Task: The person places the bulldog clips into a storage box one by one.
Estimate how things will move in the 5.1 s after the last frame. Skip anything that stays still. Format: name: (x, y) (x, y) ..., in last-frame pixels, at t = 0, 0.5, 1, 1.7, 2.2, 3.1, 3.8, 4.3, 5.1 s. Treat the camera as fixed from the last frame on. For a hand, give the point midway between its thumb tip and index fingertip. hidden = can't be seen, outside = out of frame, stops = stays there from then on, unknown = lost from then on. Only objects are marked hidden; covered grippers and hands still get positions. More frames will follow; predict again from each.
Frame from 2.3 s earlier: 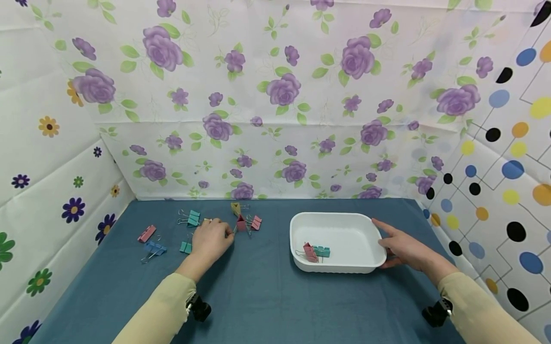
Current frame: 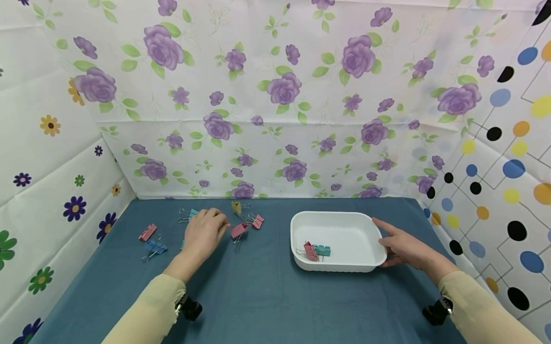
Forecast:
pink binder clip: (238, 230) (238, 229) (239, 226) (243, 221) (246, 216) (261, 209) (275, 208) (284, 210) (303, 215)
left hand: (227, 224) (227, 222) (226, 220) (230, 215) (233, 210) (246, 204) (260, 202) (270, 202) (288, 206)

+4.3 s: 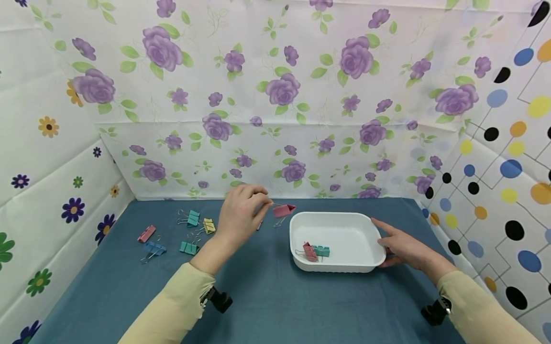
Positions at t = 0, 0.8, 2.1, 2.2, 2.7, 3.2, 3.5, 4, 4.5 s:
pink binder clip: (283, 210) (302, 215) (332, 229) (333, 230) (338, 234) (341, 237) (343, 253) stops
left hand: (269, 203) (287, 206) (318, 218) (320, 218) (325, 222) (329, 225) (334, 224) (332, 220) (330, 216)

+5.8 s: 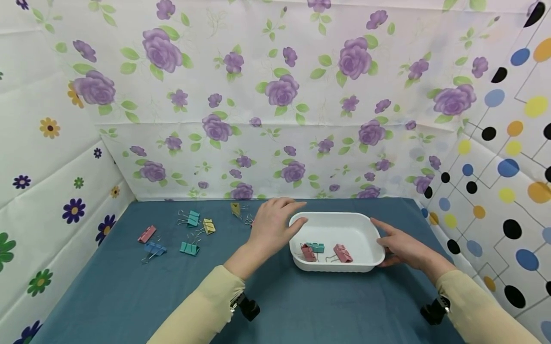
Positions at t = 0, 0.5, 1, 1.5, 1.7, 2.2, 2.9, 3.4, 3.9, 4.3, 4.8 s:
left hand: (303, 212) (286, 212) (268, 213) (246, 217) (237, 216) (218, 218) (194, 218) (186, 223) (185, 227) (186, 229) (188, 233)

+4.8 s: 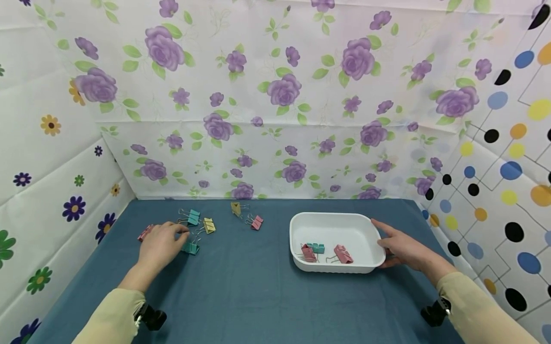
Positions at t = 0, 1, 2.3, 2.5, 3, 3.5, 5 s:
teal binder clip: (189, 247) (190, 251) (199, 243) (200, 240) (203, 239) (206, 238) (214, 232)
left hand: (188, 232) (188, 238) (194, 233) (194, 232) (196, 230) (198, 229) (208, 224)

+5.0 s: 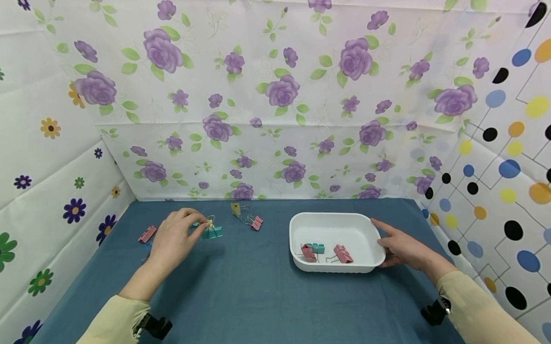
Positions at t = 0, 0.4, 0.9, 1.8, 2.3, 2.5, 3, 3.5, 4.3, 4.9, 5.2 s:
teal binder clip: (213, 232) (216, 231) (225, 229) (240, 223) (247, 222) (249, 221) (259, 218) (270, 216) (290, 218) (299, 220) (303, 221)
left hand: (207, 225) (211, 224) (219, 221) (235, 217) (241, 215) (244, 214) (254, 210) (266, 208) (285, 209) (295, 210) (299, 211)

